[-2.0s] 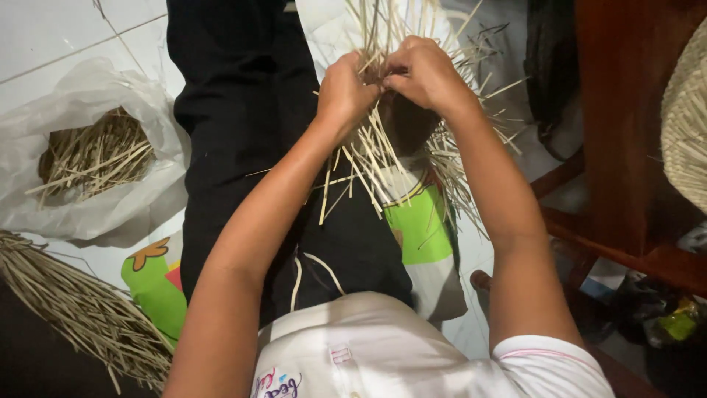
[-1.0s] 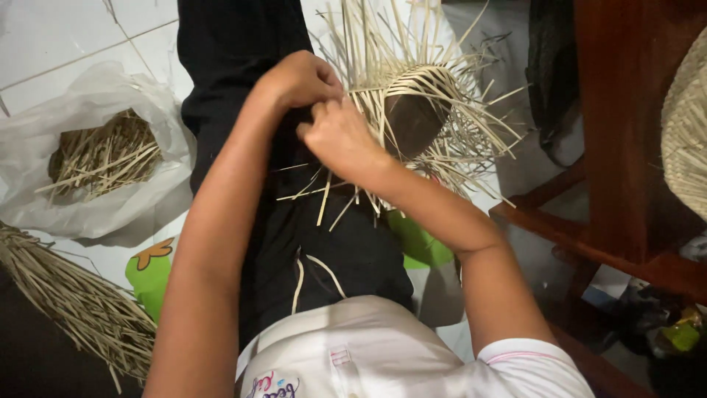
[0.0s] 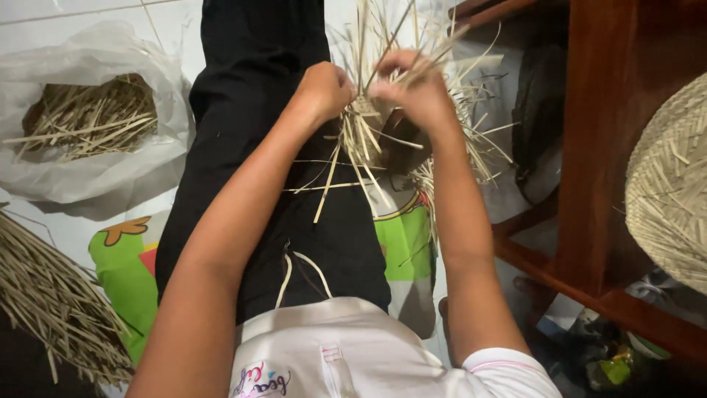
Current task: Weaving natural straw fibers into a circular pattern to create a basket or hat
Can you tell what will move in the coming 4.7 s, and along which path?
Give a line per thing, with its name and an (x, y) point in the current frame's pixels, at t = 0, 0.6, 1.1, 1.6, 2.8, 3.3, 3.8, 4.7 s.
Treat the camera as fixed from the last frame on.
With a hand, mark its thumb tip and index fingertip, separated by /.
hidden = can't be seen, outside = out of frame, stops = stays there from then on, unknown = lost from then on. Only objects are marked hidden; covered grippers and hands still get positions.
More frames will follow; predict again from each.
left hand: (350, 93)/(350, 100) (353, 89)/(358, 92) (359, 97)/(369, 99) (362, 97)/(368, 95) (366, 91)/(364, 97) (365, 98)/(363, 92) (363, 90)/(361, 98) (364, 101)/(364, 103)
right hand: (375, 90)/(375, 78) (362, 85)/(368, 91) (368, 92)/(366, 91) (366, 84)/(370, 80) (369, 109)/(377, 108) (368, 87)/(381, 87) (364, 105)/(373, 106) (368, 103)/(377, 100)

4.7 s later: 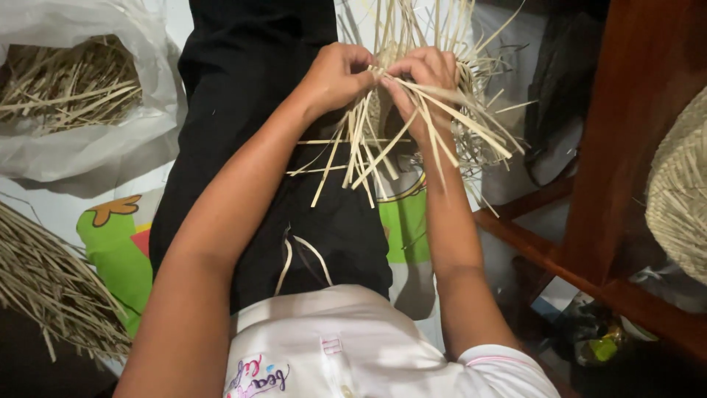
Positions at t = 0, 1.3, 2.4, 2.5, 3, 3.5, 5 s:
partly woven straw basket: (418, 93) (415, 88) (417, 91) (418, 92) (418, 94) (424, 99) (433, 100)
left hand: (376, 75)/(376, 77) (381, 62)/(376, 74) (386, 66)/(382, 71) (387, 67)/(389, 65) (386, 73)/(378, 78) (395, 71)/(386, 76) (396, 69)/(391, 73)
right hand: (381, 78)/(391, 74) (385, 68)/(393, 69) (395, 40)/(403, 44) (397, 43)/(409, 40) (396, 83)/(406, 74) (402, 67)/(408, 69) (401, 70)/(411, 61)

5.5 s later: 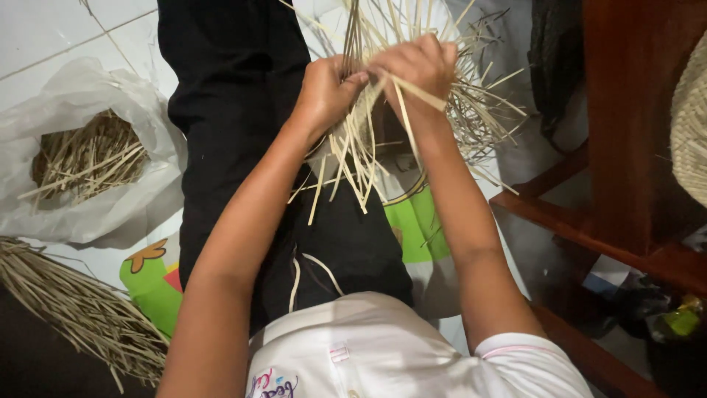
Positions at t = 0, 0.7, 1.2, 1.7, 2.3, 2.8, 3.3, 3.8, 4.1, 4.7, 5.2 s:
left hand: (366, 73)/(360, 84) (369, 72)/(360, 82) (366, 72)/(355, 86) (365, 73)/(354, 83) (369, 76)/(366, 76) (365, 74)/(359, 85) (372, 77)/(366, 79) (374, 74)/(362, 80) (377, 79)/(372, 74) (377, 74)/(363, 75) (372, 76)/(361, 77)
right hand: (367, 58)/(372, 60) (395, 78)/(403, 79) (382, 83)/(390, 73) (378, 96)/(381, 96) (373, 66)/(387, 62) (370, 92)/(381, 88) (381, 60)/(379, 36) (380, 54)/(379, 29) (381, 60)/(387, 57) (383, 125)/(382, 129) (408, 89)/(408, 88)

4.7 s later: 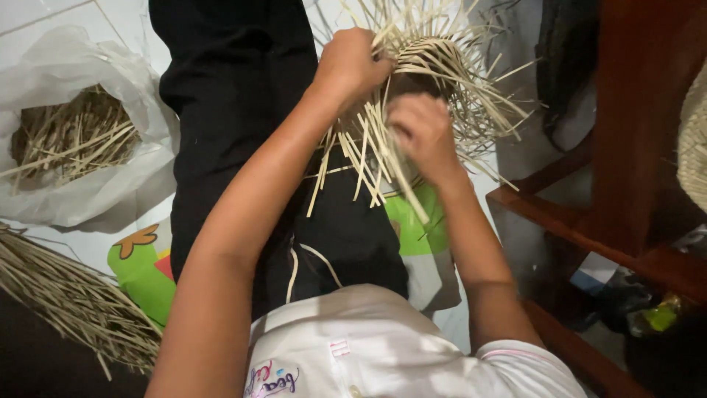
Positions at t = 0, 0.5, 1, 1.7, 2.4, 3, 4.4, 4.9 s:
partly woven straw basket: (418, 86) (412, 89) (411, 91) (411, 86) (418, 87) (424, 92) (416, 97) (411, 114)
left hand: (386, 61)/(371, 62) (381, 63)/(370, 63) (389, 59)/(370, 71) (384, 67)/(374, 68) (393, 56)/(379, 38) (363, 0)/outside (373, 82)/(368, 67) (336, 178)/(333, 148)
right hand: (392, 116)/(391, 120) (421, 79)/(421, 78) (423, 76)/(414, 71) outside (402, 50)/(413, 52) (334, 87)/(326, 83) (443, 98)/(467, 69) (450, 154)/(462, 142)

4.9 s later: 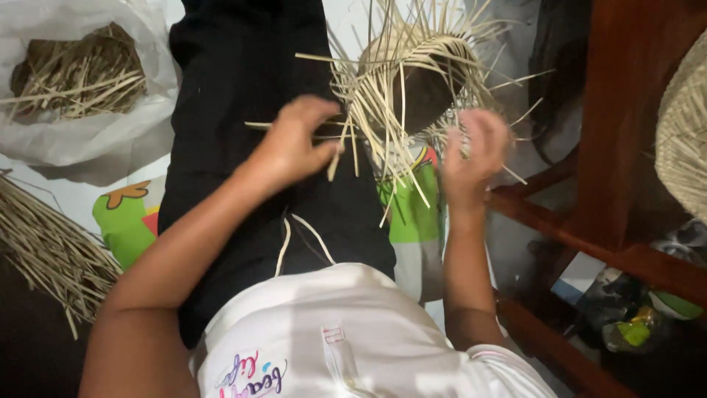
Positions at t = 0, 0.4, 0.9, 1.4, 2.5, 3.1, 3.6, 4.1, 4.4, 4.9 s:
partly woven straw basket: (418, 86) (418, 86) (418, 86) (418, 86) (421, 87) (432, 85) (418, 89) (410, 77) stops
left hand: (338, 143)/(337, 113) (369, 258)/(371, 250) (336, 141)/(338, 118) (361, 224)/(359, 222) (354, 118)/(345, 107) (385, 111)/(362, 98) (360, 78)/(359, 76) (351, 63)/(355, 70) (352, 68)/(349, 77) (348, 67)/(351, 71)
right hand: (448, 126)/(461, 113) (367, 157)/(334, 141) (365, 151)/(363, 123) (344, 140)/(339, 130) (386, 176)/(381, 174) (490, 195)/(482, 175) (410, 115)/(422, 66) (381, 60)/(384, 26) (404, 36)/(402, 16) (354, 54)/(361, 50)

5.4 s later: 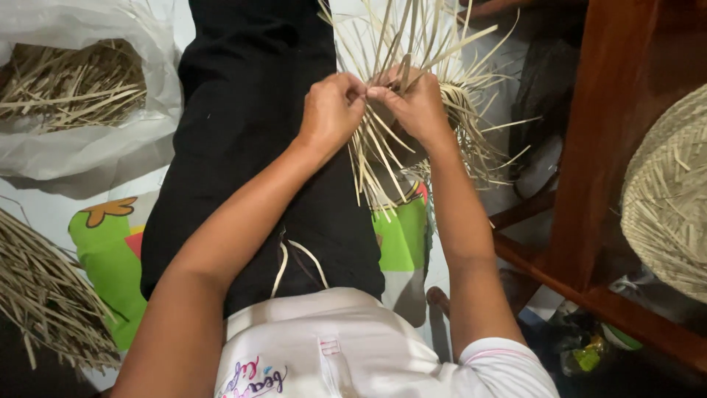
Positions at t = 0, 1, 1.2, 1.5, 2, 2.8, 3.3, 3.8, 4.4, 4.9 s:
partly woven straw basket: (413, 119) (419, 118) (417, 121) (417, 117) (421, 117) (426, 112) (426, 114) (429, 113) stops
left hand: (358, 98)/(363, 94) (365, 98)/(371, 100) (373, 96)/(367, 107) (372, 103)/(369, 107) (374, 96)/(371, 102) (374, 97)/(369, 104) (375, 93)/(384, 94) (379, 97)/(375, 99) (381, 94)/(381, 97) (389, 89)/(383, 94)
right hand: (368, 91)/(373, 90) (379, 102)/(377, 102) (380, 98)/(384, 101) (378, 78)/(382, 76) (386, 91)/(394, 89) (389, 78)/(391, 77) (387, 87)/(388, 82) (399, 62)/(402, 60) (389, 79)/(401, 77) (402, 99)/(399, 99)

